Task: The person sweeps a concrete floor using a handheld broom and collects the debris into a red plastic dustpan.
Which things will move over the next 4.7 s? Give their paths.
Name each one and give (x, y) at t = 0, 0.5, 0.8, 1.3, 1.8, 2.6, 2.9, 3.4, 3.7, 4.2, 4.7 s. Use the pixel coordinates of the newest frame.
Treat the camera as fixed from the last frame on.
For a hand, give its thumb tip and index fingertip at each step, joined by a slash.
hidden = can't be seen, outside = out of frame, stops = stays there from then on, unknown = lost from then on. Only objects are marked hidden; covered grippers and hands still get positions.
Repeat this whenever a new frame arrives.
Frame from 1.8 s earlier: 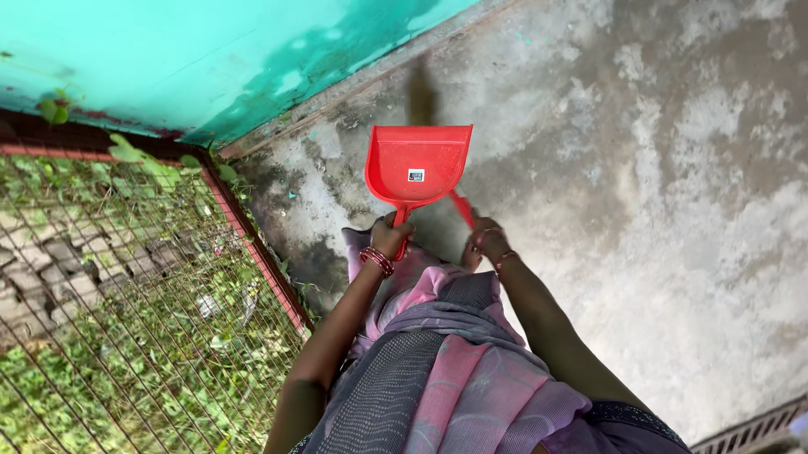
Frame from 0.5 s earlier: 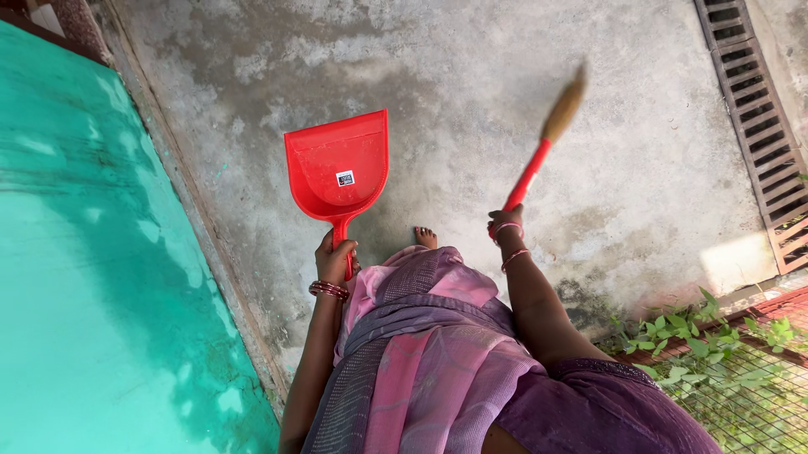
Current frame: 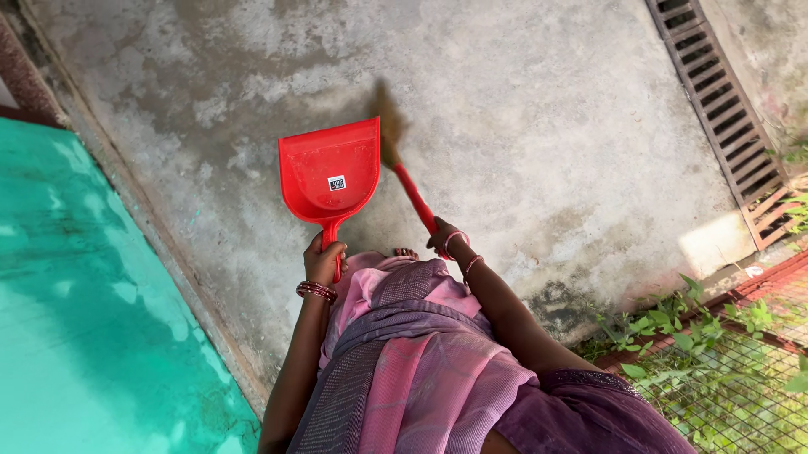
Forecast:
red plastic dustpan: (333, 179) (352, 95) (330, 62) (337, 7) outside outside outside outside outside outside outside
grass broom with red handle: (400, 172) (522, 132) (466, 135) (408, 33) (506, 18) outside outside outside outside outside outside
left hand: (342, 245)/(340, 232) (344, 160)/(348, 150) (321, 124)/(325, 114) (326, 68)/(328, 62) outside outside outside outside outside outside outside
right hand: (424, 245)/(426, 218) (474, 208)/(491, 194) (443, 196)/(453, 197) (427, 146)/(442, 108) (469, 78)/(483, 75) (502, 10)/outside outside outside outside outside outside

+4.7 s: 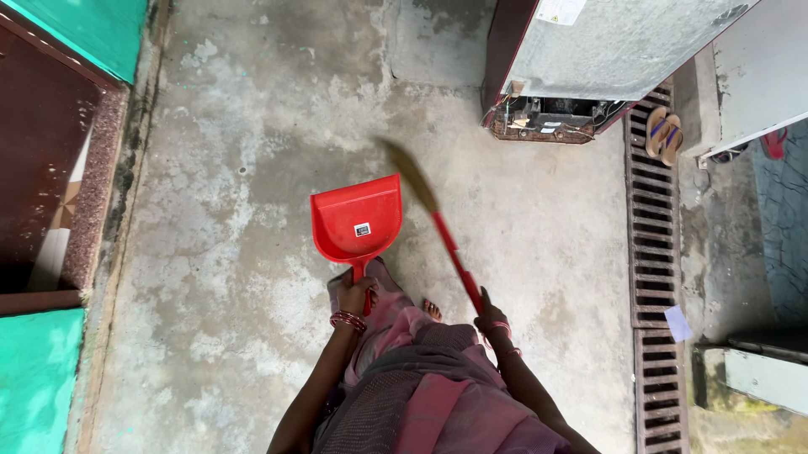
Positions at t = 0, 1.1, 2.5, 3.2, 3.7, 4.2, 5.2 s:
red plastic dustpan: (359, 227) (285, 115) outside outside outside outside outside
grass broom with red handle: (438, 219) (344, 162) (458, 11) outside outside outside outside
left hand: (372, 278)/(370, 276) (302, 160)/(300, 157) (316, 40)/(315, 42) outside outside outside outside
right hand: (476, 317)/(482, 275) (403, 212)/(393, 183) (447, 63)/(454, 66) (380, 51)/(381, 22) (388, 12)/(403, 4) outside outside

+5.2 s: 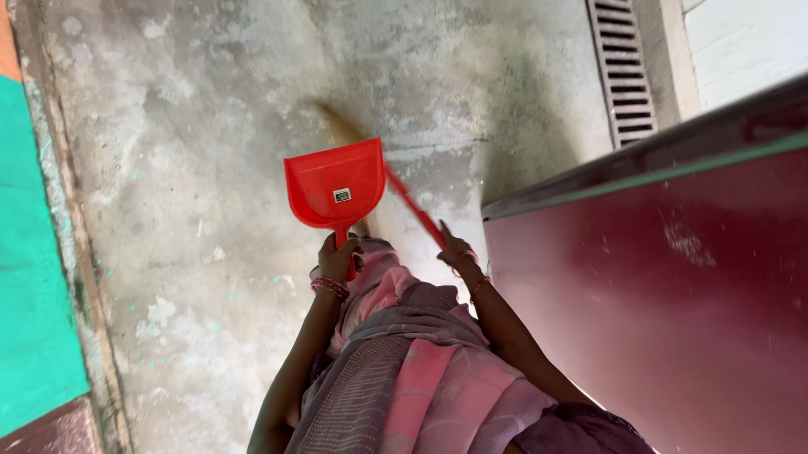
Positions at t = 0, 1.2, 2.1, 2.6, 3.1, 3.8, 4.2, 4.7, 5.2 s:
red plastic dustpan: (337, 192) (316, 48) outside outside outside outside outside outside outside
grass broom with red handle: (391, 178) (460, 36) (411, 2) outside outside outside outside outside outside
left hand: (355, 238)/(352, 236) (337, 92)/(334, 98) (392, 6)/(386, 12) outside outside outside outside outside outside
right hand: (436, 255)/(440, 214) (454, 136)/(466, 113) (469, 85)/(462, 54) (499, 50)/(506, 43) (434, 5)/outside outside outside outside outside

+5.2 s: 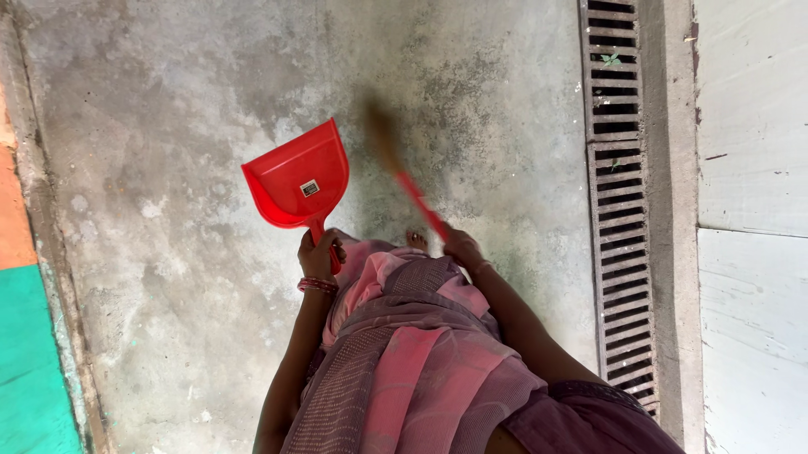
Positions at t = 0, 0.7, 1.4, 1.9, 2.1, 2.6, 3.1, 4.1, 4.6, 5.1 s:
red plastic dustpan: (303, 185) (291, 124) (262, 63) (242, 34) (249, 1) outside outside outside outside (149, 19)
grass broom with red handle: (403, 179) (508, 108) (349, 94) (475, 34) (393, 32) outside outside outside outside outside
left hand: (332, 230)/(330, 232) (319, 169)/(317, 168) (287, 106)/(289, 108) (276, 74)/(276, 77) (285, 41)/(284, 47) (293, 12)/(293, 21) outside/(304, 4) outside outside outside/(196, 2)
right hand: (444, 248)/(441, 221) (481, 180)/(497, 163) (404, 156)/(401, 116) (452, 97)/(464, 103) (431, 99)/(432, 81) (455, 29)/outside (454, 10)/(459, 10) outside outside outside

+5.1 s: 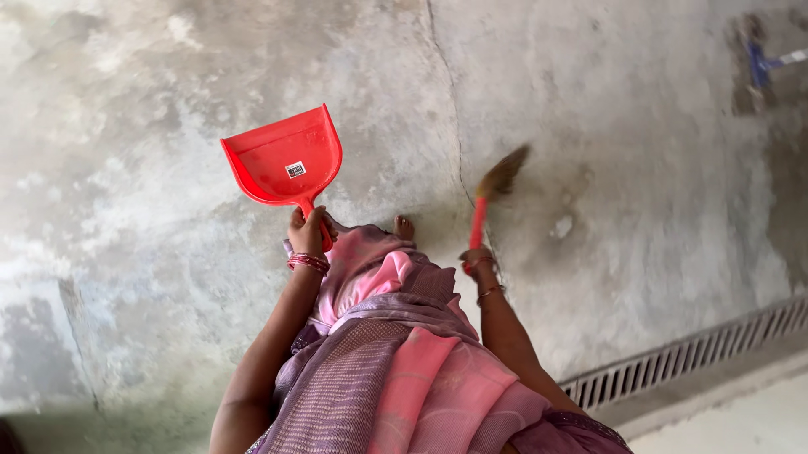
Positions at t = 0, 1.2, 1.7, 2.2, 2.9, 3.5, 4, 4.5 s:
red plastic dustpan: (288, 165) (234, 114) (174, 58) outside outside outside outside outside
grass broom with red handle: (481, 202) (375, 107) (313, 3) outside outside outside outside outside
left hand: (320, 206)/(317, 208) (285, 142)/(281, 144) (232, 88)/(233, 95) (224, 28)/(224, 37) (211, 3)/(212, 13) outside outside outside
right hand: (456, 250)/(467, 241) (407, 169)/(406, 146) (382, 109)/(385, 70) (383, 41)/(385, 31) outside outside outside outside

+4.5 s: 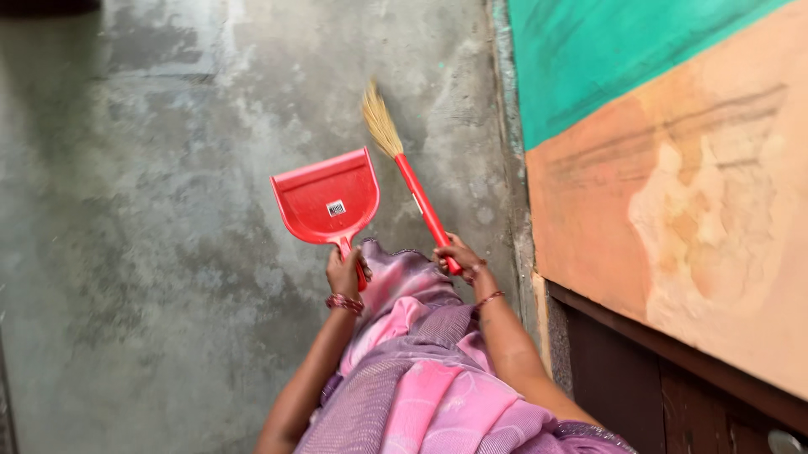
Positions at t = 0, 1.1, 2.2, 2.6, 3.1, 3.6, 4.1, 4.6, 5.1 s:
red plastic dustpan: (330, 204) (320, 364) (319, 271) (309, 225) (232, 194) (205, 150) (153, 74) outside outside
grass broom with red handle: (404, 165) (461, 222) (455, 80) (363, 205) (384, 85) (292, 152) (331, 3) outside outside
left hand: (357, 247)/(353, 248) (367, 377)/(364, 375) (370, 280)/(367, 282) (358, 237)/(358, 241) (282, 206)/(283, 212) (254, 167)/(253, 171) (203, 93)/(204, 99) (193, 3)/(195, 11) outside
right hand: (436, 250)/(439, 231) (517, 241)/(523, 225) (499, 123)/(479, 113) (447, 200)/(424, 207) (433, 118)/(431, 113) (352, 150)/(337, 154) (369, 24)/(381, 27) (327, 17)/(314, 22) outside

